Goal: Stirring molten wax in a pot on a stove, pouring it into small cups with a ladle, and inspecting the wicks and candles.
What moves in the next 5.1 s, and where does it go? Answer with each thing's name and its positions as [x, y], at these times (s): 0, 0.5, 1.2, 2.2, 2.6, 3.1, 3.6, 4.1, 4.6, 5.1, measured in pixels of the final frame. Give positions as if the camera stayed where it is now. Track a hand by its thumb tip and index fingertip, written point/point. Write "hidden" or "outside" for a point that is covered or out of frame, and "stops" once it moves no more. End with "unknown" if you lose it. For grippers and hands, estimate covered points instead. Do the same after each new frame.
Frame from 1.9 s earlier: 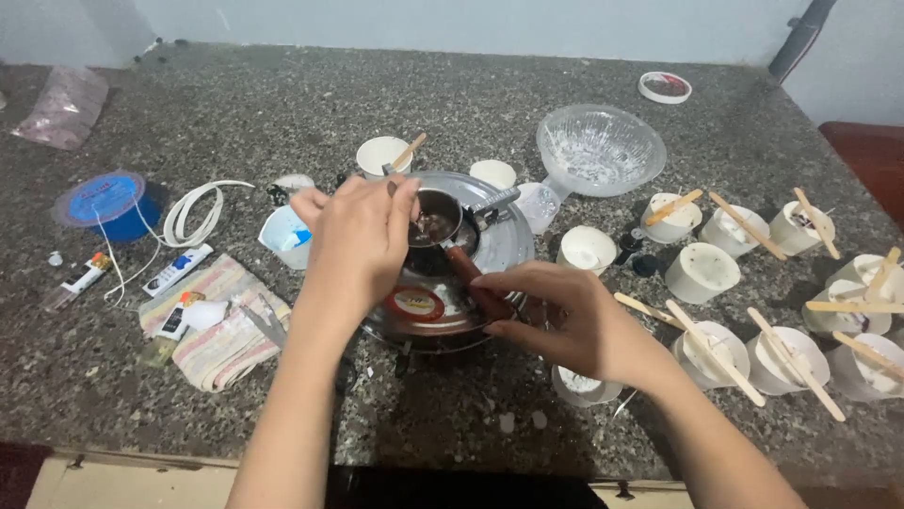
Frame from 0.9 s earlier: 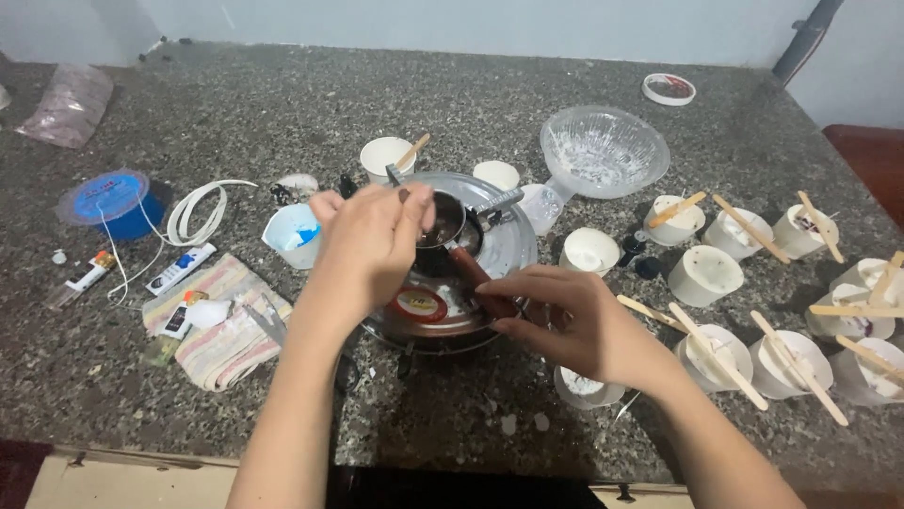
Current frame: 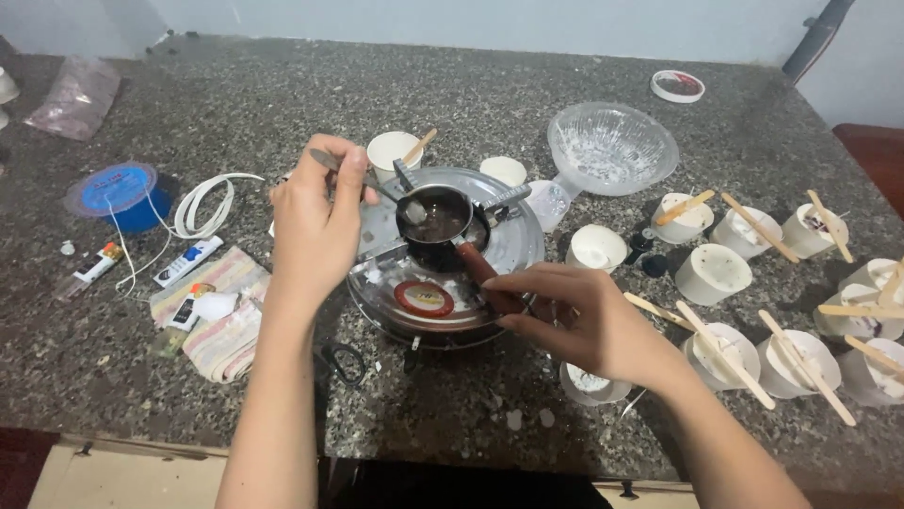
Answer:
metal spoon: [373, 185] [382, 194] [384, 212] [377, 192] [377, 195] [374, 187] [379, 194] [376, 188] [412, 204] [400, 201]
left hand: [357, 147]/[370, 170] [367, 162]/[383, 180] [352, 188]/[346, 225] [326, 167]/[351, 197] [345, 173]/[357, 199] [327, 160]/[350, 189] [356, 170]/[368, 199] [350, 161]/[359, 186] [425, 196]/[434, 207] [403, 192]/[404, 210]

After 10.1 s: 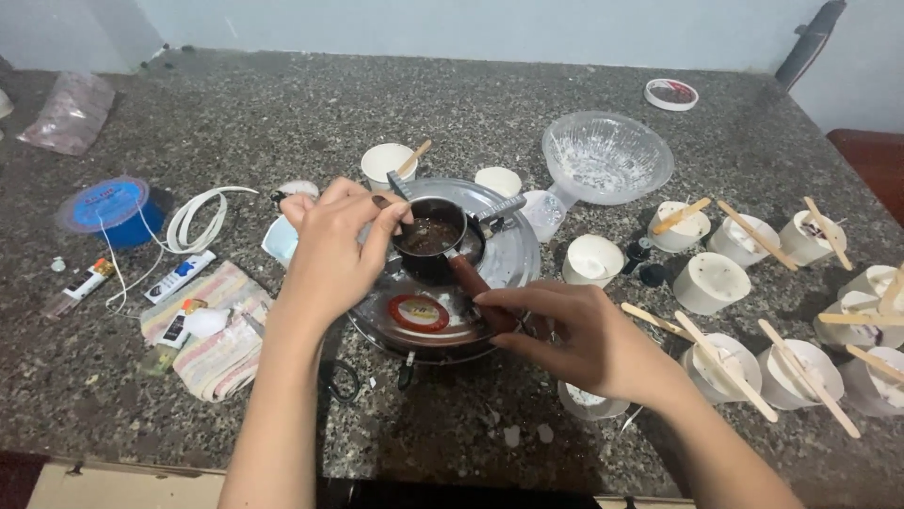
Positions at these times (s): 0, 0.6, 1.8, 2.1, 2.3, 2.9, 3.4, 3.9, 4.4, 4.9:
left hand: [401, 206]/[405, 232] [403, 198]/[409, 224] [408, 203]/[413, 221] [415, 208]/[420, 222] [411, 207]/[418, 222] [409, 203]/[419, 219] [408, 206]/[413, 222] [405, 205]/[410, 222] [406, 207]/[408, 227] [405, 206]/[408, 231]

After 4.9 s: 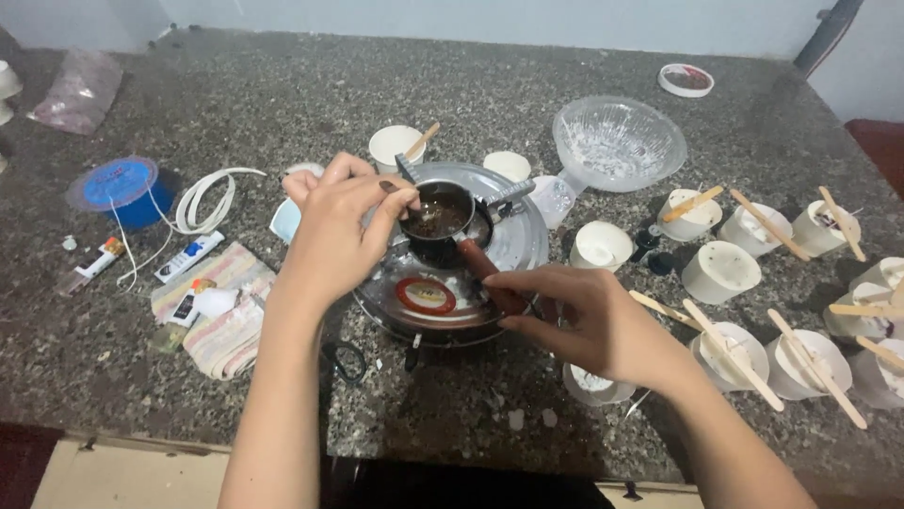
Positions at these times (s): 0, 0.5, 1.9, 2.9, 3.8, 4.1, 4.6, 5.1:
metal spoon: [404, 199] [396, 197] [379, 179] [403, 199] [390, 198] [392, 198] [391, 183] [408, 192]
left hand: [414, 188]/[416, 214] [403, 184]/[410, 211] [369, 152]/[394, 183] [415, 196]/[423, 213] [400, 191]/[404, 213] [407, 190]/[406, 224] [381, 159]/[406, 180] [413, 178]/[423, 203]

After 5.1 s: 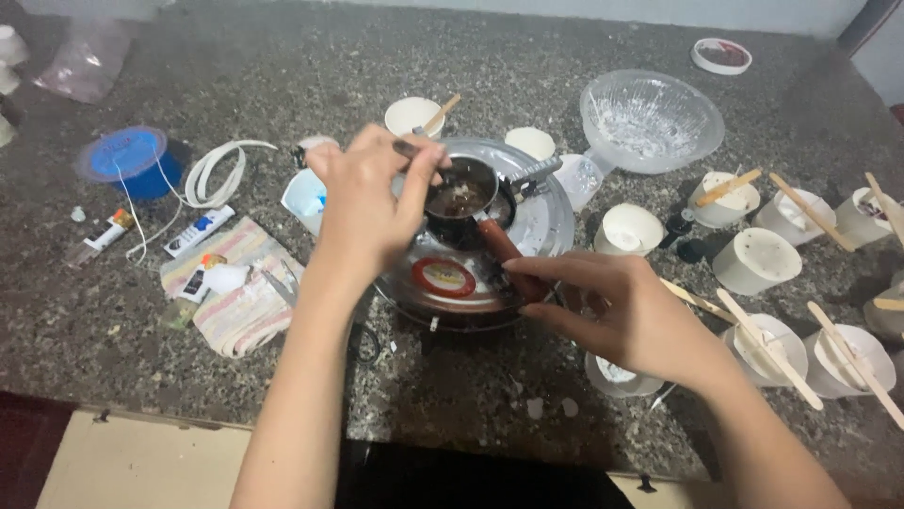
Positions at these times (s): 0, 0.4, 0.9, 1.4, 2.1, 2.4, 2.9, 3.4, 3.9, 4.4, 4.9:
left hand: [435, 149]/[444, 178] [440, 158]/[435, 196] [436, 157]/[437, 195] [431, 152]/[430, 196] [424, 154]/[425, 194] [425, 158]/[429, 174] [431, 161]/[431, 183] [438, 164]/[447, 180] [433, 167]/[442, 171] stops

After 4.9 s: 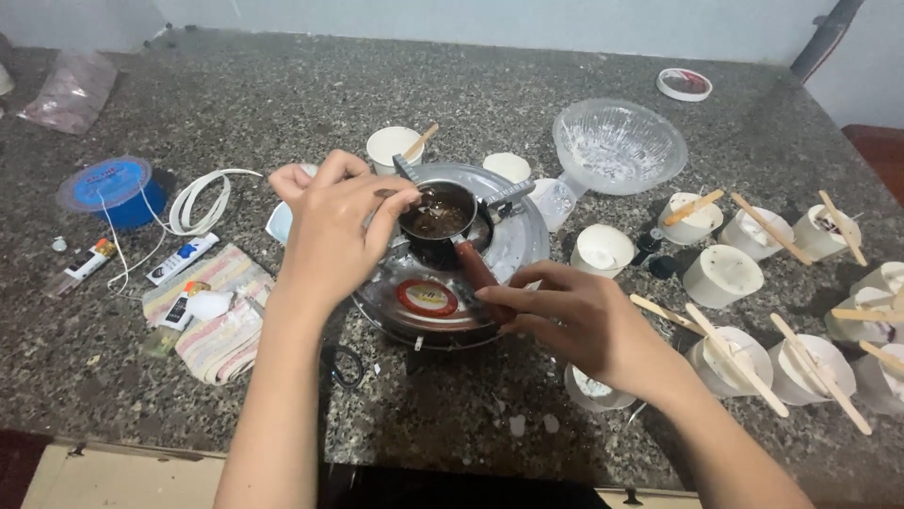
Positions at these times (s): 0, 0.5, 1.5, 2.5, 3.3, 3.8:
right hand: [508, 332]/[483, 296] [509, 325]/[487, 299] [514, 319]/[489, 302] [505, 332]/[490, 300] [512, 301]/[490, 292] [535, 282]/[497, 279]

